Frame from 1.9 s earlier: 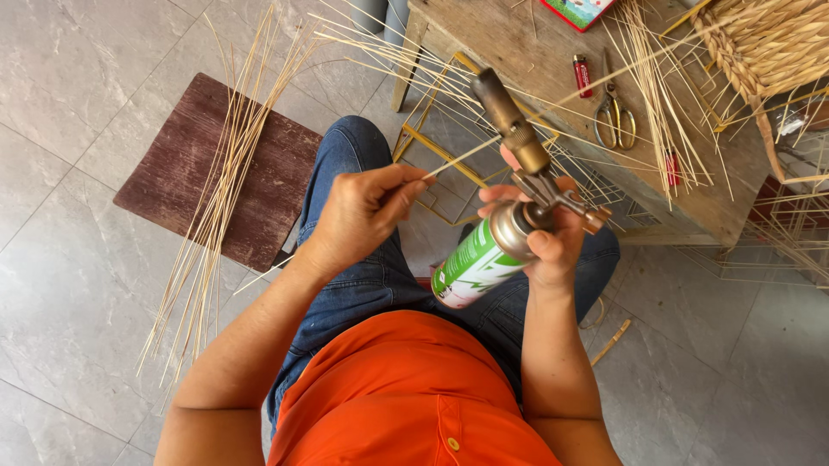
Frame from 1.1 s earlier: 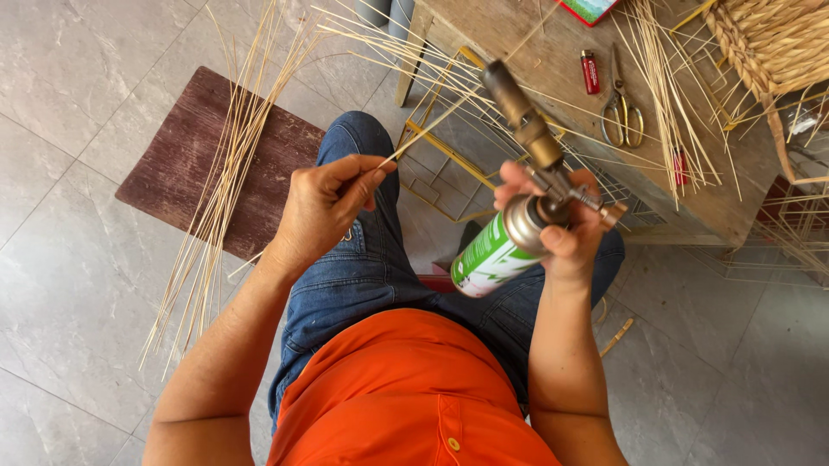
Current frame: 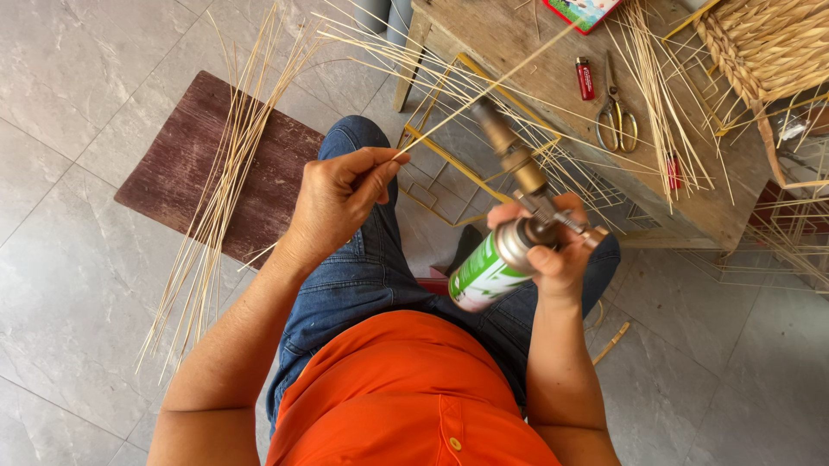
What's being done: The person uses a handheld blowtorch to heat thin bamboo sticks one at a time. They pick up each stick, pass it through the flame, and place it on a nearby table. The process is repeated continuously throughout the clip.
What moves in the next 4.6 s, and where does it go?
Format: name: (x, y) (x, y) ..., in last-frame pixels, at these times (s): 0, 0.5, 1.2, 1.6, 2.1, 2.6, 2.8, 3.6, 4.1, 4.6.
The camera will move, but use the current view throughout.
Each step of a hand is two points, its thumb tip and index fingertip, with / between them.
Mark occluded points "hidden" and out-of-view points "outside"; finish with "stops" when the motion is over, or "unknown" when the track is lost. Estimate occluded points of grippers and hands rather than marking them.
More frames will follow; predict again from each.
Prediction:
blowtorch with green gas can: (514, 242) (503, 201) (505, 246) (522, 239) (496, 241) (506, 194) (528, 183) (496, 258) (534, 234) (498, 213)
single thin bamboo stick: (440, 126) (502, 171) (432, 119) (434, 122) (450, 140) (494, 169) (495, 165) (424, 118) (433, 127) (486, 174)
left hand: (396, 166)/(404, 155) (450, 199)/(458, 184) (387, 161)/(394, 155) (390, 166)/(395, 158) (409, 178)/(414, 172) (437, 205)/(445, 191) (404, 210)/(412, 198) (399, 150)/(403, 139) (402, 166)/(404, 157) (446, 200)/(457, 179)
right hand: (530, 249)/(533, 203) (517, 202)/(525, 155) (520, 252)/(521, 210) (539, 243)/(543, 203) (509, 244)/(514, 195) (519, 198)/(530, 153) (544, 186)/(544, 133) (504, 265)/(507, 226) (555, 242)/(563, 187) (513, 216)/(519, 164)

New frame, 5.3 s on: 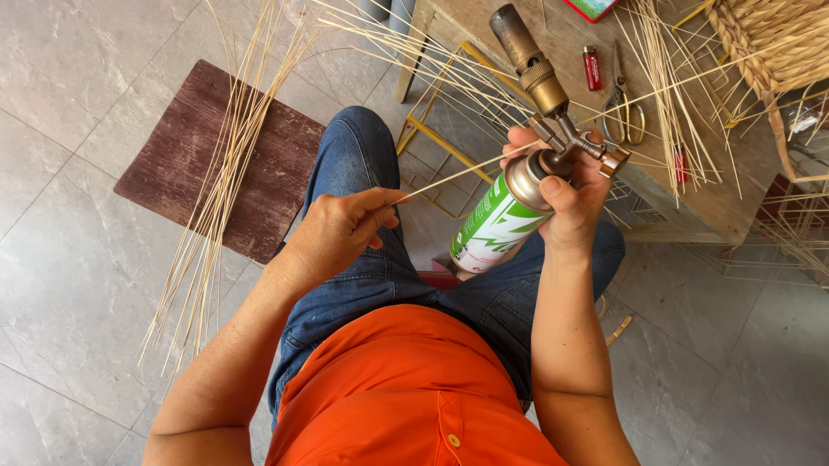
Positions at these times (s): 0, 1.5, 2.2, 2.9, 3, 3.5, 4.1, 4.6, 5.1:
blowtorch with green gas can: (531, 179) (540, 222) (652, 208) (726, 197) (727, 197) (713, 171) (693, 170) (675, 166) (646, 174)
single thin bamboo stick: (499, 158) (407, 113) (445, 120) hidden hidden hidden hidden hidden hidden
left hand: (390, 213)/(403, 194) (344, 182)/(356, 174) (480, 211)/(485, 210) (614, 240)/(614, 234) (610, 238)/(610, 234) (526, 59)/(545, 50) (518, 83)/(519, 85) (534, 91)/(536, 65) (264, 140)/(255, 129)
right hand: (546, 178)/(541, 133) (562, 230)/(563, 185) (690, 213)/(685, 179) (777, 200)/(763, 173) (778, 201)/(762, 174) (758, 168)/(753, 138) (728, 168)/(721, 146) (711, 162)/(703, 142) (678, 166)/(674, 145)

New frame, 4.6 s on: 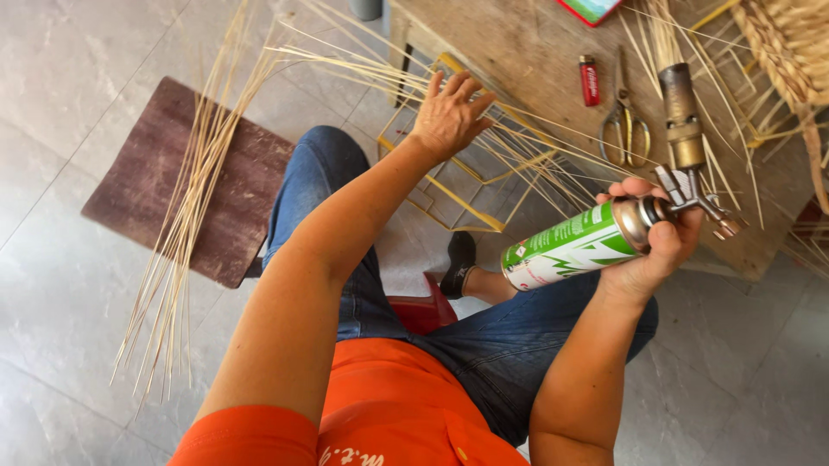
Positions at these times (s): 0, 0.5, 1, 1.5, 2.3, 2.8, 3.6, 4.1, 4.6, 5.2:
blowtorch with green gas can: (627, 223) (594, 230) (531, 256) (534, 260) (561, 283) (544, 322) (515, 325) (619, 289) (556, 312) (535, 297)
pair of thin bamboo sticks: hidden hidden (191, 201) (169, 179) (195, 152) (343, 186) (415, 185) (425, 185) (399, 179) (392, 180)
left hand: (494, 120)/(495, 92) (202, 176)/(190, 167) (195, 206)/(185, 207) (164, 194)/(161, 196) (193, 191)/(203, 173) (315, 229)/(335, 215) (335, 249)/(350, 233) (334, 257)/(348, 239) (329, 244)/(344, 226) (322, 247)/(339, 231)
right hand: (663, 224)/(659, 196) (625, 227)/(625, 199) (559, 254)/(556, 225) (562, 259)/(560, 230) (588, 285)/(584, 253) (571, 328)/(570, 288) (529, 340)/(537, 287) (652, 312)/(660, 244) (581, 330)/(593, 275) (553, 314)/(564, 263)

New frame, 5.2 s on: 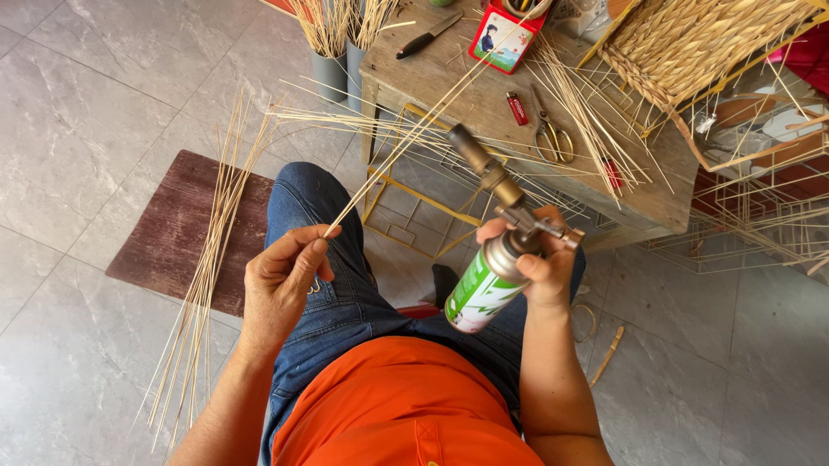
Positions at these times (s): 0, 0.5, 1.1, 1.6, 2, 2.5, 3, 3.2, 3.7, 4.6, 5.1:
blowtorch with green gas can: (505, 254) (535, 224) (536, 226) (463, 287) (461, 259) (452, 223) (478, 223) (468, 260) (485, 245) (442, 244) (469, 193)
pair of thin bamboo sticks: (372, 181) (385, 178) (380, 175) (367, 173) (404, 186) (431, 203) (377, 188) (358, 180) (359, 175) (416, 199) (430, 188)
left hand: (322, 245)/(335, 232) (324, 250)/(337, 235) (326, 244)/(338, 231) (340, 213)/(353, 211) (378, 222)/(388, 220) (383, 248)/(389, 225) (328, 248)/(337, 238) (326, 229)/(333, 219) (327, 228)/(336, 216) (382, 237)/(391, 226) (343, 257)/(352, 240)
right hand: (521, 261)/(521, 222) (556, 225)/(548, 190) (559, 224)/(551, 192) (472, 293)/(464, 257) (483, 261)/(475, 208) (465, 220)/(454, 172) (500, 219)/(478, 165) (485, 260)/(472, 212) (505, 245)/(495, 208) (454, 243)/(444, 194) (482, 183)/(469, 146)

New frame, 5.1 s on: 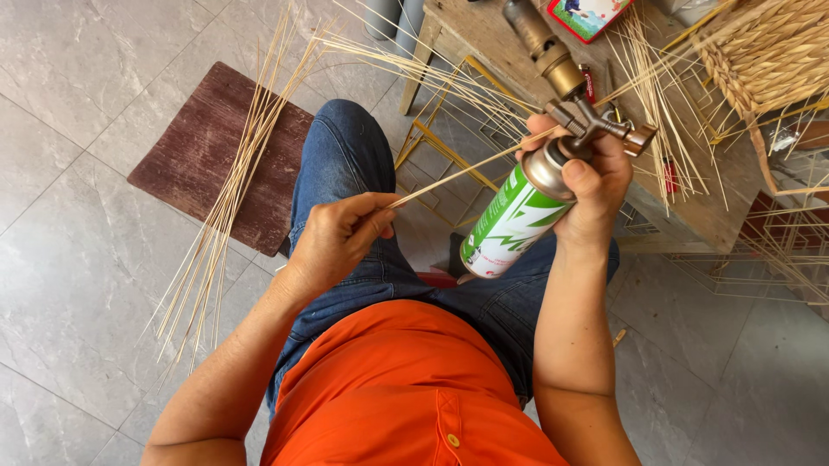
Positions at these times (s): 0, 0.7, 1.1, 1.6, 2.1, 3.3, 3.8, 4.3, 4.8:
blowtorch with green gas can: (548, 170) (509, 266) (549, 229) (515, 224) (522, 185) (492, 203) (487, 198) (494, 185) (499, 190)
pair of thin bamboo sticks: (499, 155) (424, 128) (427, 130) (466, 140) (494, 165) (471, 175) (466, 173) (472, 166) (475, 169)
left hand: (392, 211)/(402, 195) (389, 172)/(400, 165) (386, 174)/(399, 171) (421, 186)/(434, 176) (429, 199)/(447, 202) (436, 208)/(445, 181) (444, 208)/(448, 184) (438, 223)/(445, 201) (426, 256)/(433, 251)
right hand: (571, 161)/(558, 117) (523, 269)/(513, 227) (573, 233)/(562, 180) (540, 224)/(531, 169) (539, 181)/(529, 136) (496, 199)/(501, 175) (490, 198)/(490, 158) (493, 185)/(499, 150) (496, 190)/(503, 142)

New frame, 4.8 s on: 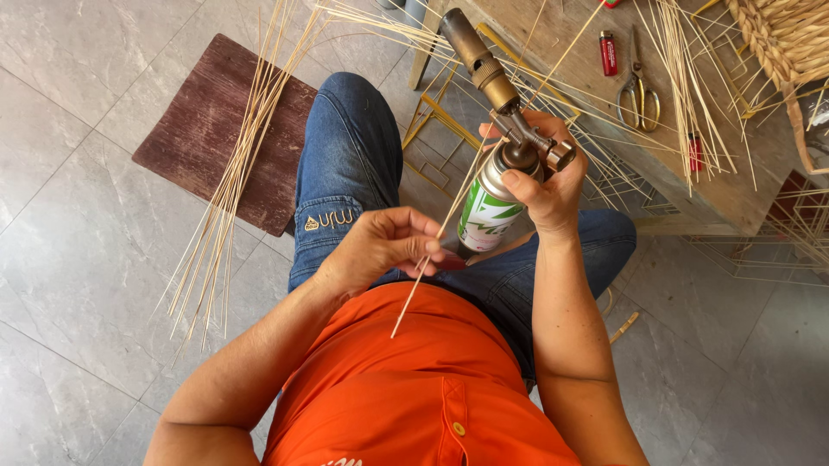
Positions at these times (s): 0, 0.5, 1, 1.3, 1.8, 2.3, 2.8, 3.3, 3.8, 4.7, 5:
blowtorch with green gas can: (509, 172) (521, 168) (561, 210) (544, 241) (543, 226) (527, 236) (522, 245) (509, 262) (513, 259) (556, 206) (536, 221)
pair of thin bamboo sticks: (484, 149) (483, 157) (474, 125) (453, 98) (456, 97) (446, 92) (447, 89) (449, 80) (444, 78) (444, 85) (443, 87)
left hand: (432, 241)/(438, 235) (409, 282)/(414, 277) (388, 219)/(390, 215) (382, 198)/(384, 196) (386, 199)/(385, 197) (378, 194)/(381, 193) (377, 193)/(382, 192) (390, 178)/(391, 177) (386, 171)/(390, 173) (374, 178)/(379, 181) (360, 192)/(364, 195)
right hand: (506, 172)/(515, 119) (531, 171)/(539, 112) (586, 212)/(586, 174) (559, 246)/(565, 203) (560, 229)/(566, 190) (537, 238)/(537, 197) (534, 246)/(529, 209) (519, 265)/(511, 226) (524, 262)/(517, 219) (577, 210)/(575, 171) (552, 220)/(551, 180)

